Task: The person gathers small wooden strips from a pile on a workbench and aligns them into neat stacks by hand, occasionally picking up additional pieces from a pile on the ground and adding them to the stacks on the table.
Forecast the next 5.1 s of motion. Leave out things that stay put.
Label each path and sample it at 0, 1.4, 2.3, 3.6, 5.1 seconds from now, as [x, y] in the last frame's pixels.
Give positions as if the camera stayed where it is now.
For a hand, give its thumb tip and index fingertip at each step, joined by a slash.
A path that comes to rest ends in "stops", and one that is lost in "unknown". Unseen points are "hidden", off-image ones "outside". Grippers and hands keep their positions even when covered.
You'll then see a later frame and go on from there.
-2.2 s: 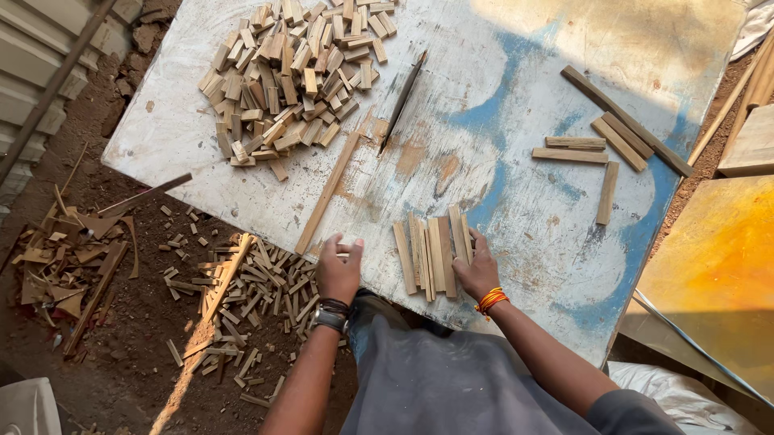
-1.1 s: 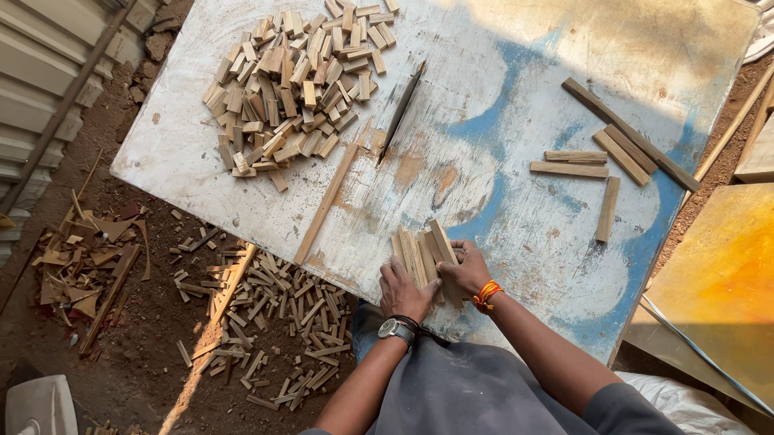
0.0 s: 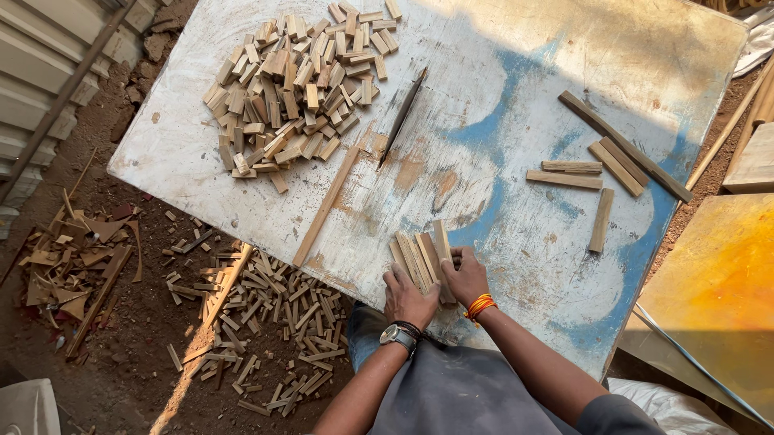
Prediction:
bundle of wooden strips: [422, 260] [428, 265] [352, 233] [365, 237] [366, 235]
left hand: [438, 285]/[390, 261] [419, 283]/[412, 274] [328, 259]/[320, 210] [327, 250]/[345, 208] [327, 249]/[344, 208]
right hand: [444, 258]/[452, 251] [433, 301]/[443, 257] [348, 259]/[354, 217] [371, 266]/[393, 257] [378, 248]/[412, 237]

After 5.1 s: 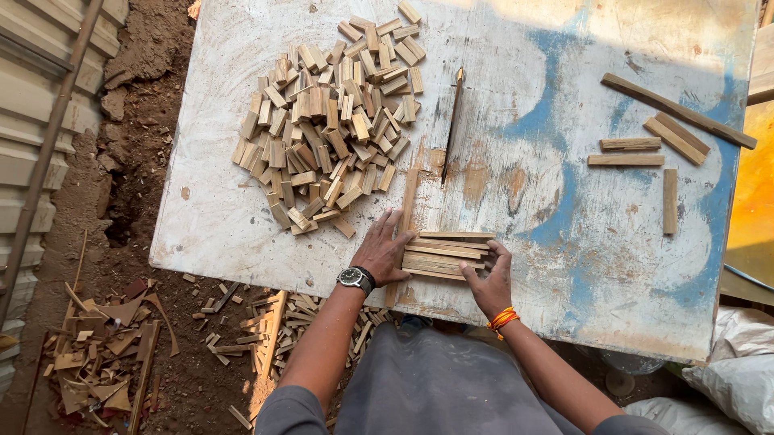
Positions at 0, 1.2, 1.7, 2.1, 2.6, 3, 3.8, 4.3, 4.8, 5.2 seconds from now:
bundle of wooden strips: [445, 255] [440, 257] [439, 259] [438, 258] [442, 257] [440, 256] [449, 207] [452, 189] [454, 175] [457, 162]
left hand: [409, 280]/[414, 234] [407, 279]/[419, 229] [404, 279]/[411, 229] [409, 279]/[413, 229] [411, 276]/[416, 228] [412, 276]/[417, 227] [415, 227]/[421, 179] [420, 208]/[424, 160] [421, 197]/[427, 148] [423, 184]/[428, 136]
right hand: [463, 265]/[491, 245] [448, 289]/[449, 232] [448, 289]/[464, 236] [447, 286]/[446, 245] [460, 285]/[455, 261] [457, 285]/[449, 259] [472, 237]/[478, 195] [476, 217]/[481, 175] [477, 204]/[483, 161] [478, 192]/[486, 150]

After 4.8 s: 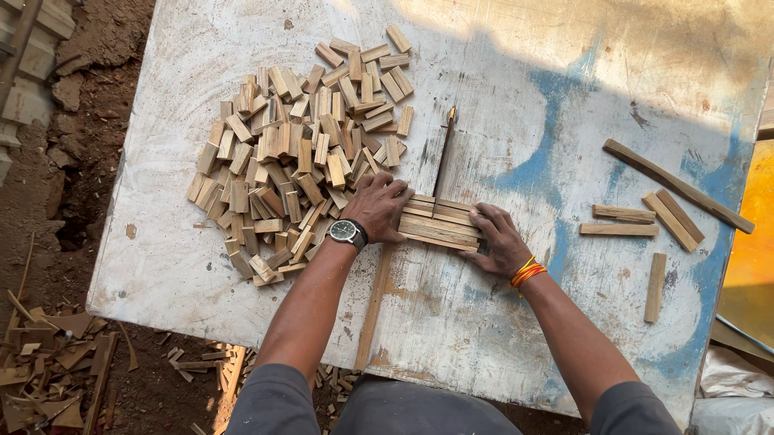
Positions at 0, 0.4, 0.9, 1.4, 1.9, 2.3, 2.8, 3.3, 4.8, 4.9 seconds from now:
bundle of wooden strips: [439, 224] [442, 210] [455, 198] [421, 304] [407, 298] [414, 264] [422, 234] [426, 217] [393, 327] [391, 329]
left hand: [402, 245]/[410, 191] [404, 231]/[413, 178] [406, 205]/[400, 150] [394, 281]/[382, 235] [387, 322]/[393, 268] [393, 287]/[401, 235] [399, 259]/[409, 206] [405, 239]/[413, 188] [334, 209]/[284, 168] [344, 271]/[331, 245]
right hand: [462, 255]/[471, 212] [464, 242]/[474, 200] [467, 230]/[476, 189] [431, 328]/[437, 290] [417, 325]/[424, 287] [433, 292]/[441, 255] [443, 263]/[448, 225] [443, 245]/[453, 209] [403, 351]/[405, 317] [399, 346]/[405, 310]

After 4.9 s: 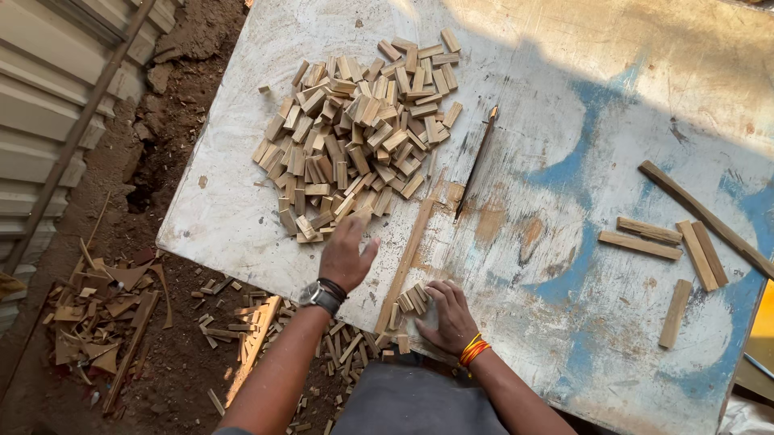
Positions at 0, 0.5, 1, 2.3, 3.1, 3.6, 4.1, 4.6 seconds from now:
bundle of wooden strips: [412, 302] [404, 326] [364, 360] hidden hidden hidden hidden hidden
small bunch of short wooden strips: [703, 255] [703, 255] [703, 255] [703, 255] [652, 329] [620, 348] [615, 383] [623, 387]
short wooden strip: [640, 245] [640, 245] [640, 245] [629, 249] [591, 304] hidden hidden hidden
short wooden strip: [675, 314] [675, 314] [675, 314] [704, 295] hidden hidden hidden hidden
left hand: [378, 237]/[370, 212] [410, 354]/[385, 304] [374, 365]/[363, 334] [639, 260]/[660, 239] [604, 348]/[607, 316] [606, 357]/[601, 327] [613, 383]/[600, 354] [625, 382]/[618, 351]
right hand: [418, 320]/[428, 286] [416, 333]/[407, 293] [374, 388]/[355, 351] [718, 309]/[728, 286] [679, 339]/[639, 315] [627, 367]/[600, 341] [619, 387]/[590, 356] [624, 397]/[605, 359]

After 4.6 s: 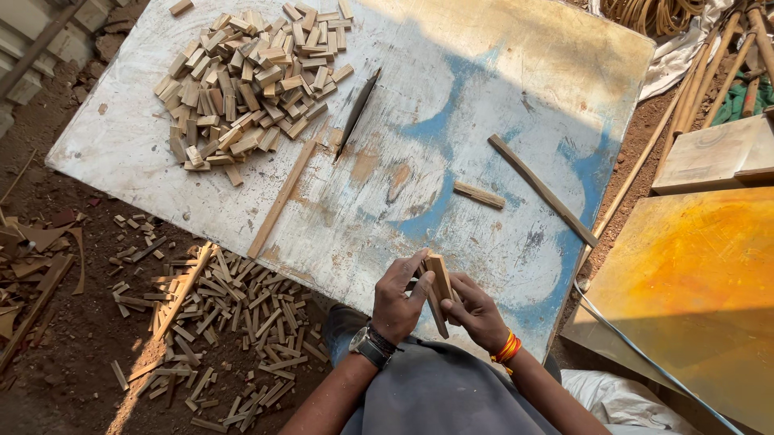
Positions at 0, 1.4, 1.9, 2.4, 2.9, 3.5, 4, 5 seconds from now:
long wooden stick: [542, 190] [542, 190] [542, 190] [542, 190] [542, 190] [542, 190] [542, 190] [518, 248]
small bunch of short wooden strips: [437, 288] [436, 285] [432, 269] [439, 282] [461, 256] [449, 259] [441, 270] [439, 291]
left hand: [430, 275]/[425, 247] [441, 271]/[437, 245] [429, 266]/[425, 244] [426, 268]/[419, 239] [387, 245]/[388, 246] [433, 283]/[436, 286] [423, 286]/[431, 254] [411, 293]/[420, 265]
right hand: [444, 302]/[436, 274] [439, 301]/[446, 264] [430, 291]/[426, 262] [446, 291]/[444, 257] [464, 267]/[455, 243] [449, 264]/[457, 238] [447, 288]/[444, 247] [489, 249]/[490, 248]

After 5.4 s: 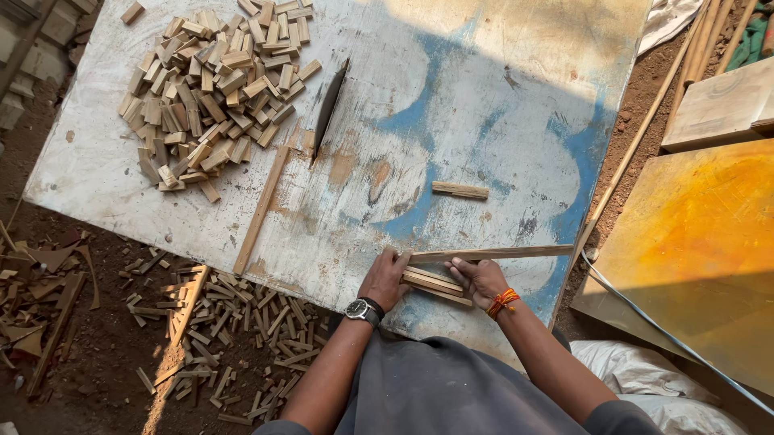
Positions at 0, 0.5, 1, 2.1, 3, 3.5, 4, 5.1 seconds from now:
long wooden stick: [489, 254] [482, 255] [468, 250] [381, 174] [418, 267] [430, 277] [349, 222] [340, 207]
small bunch of short wooden strips: [433, 285] [437, 284] [433, 286] [394, 290] [389, 284] [392, 280] [312, 223] [305, 217]
left hand: [407, 290]/[409, 251] [400, 284]/[416, 249] [413, 291]/[423, 272] [377, 301]/[382, 278] [372, 299]/[355, 273] [367, 288]/[358, 260] [284, 236]/[275, 194] [278, 222]/[289, 197]
right hand: [455, 255]/[451, 259] [479, 262]/[477, 243] [464, 253]/[466, 239] [381, 176]/[382, 169] [421, 274]/[416, 264] [416, 292]/[411, 262] [341, 242]/[339, 212] [324, 236]/[324, 220]

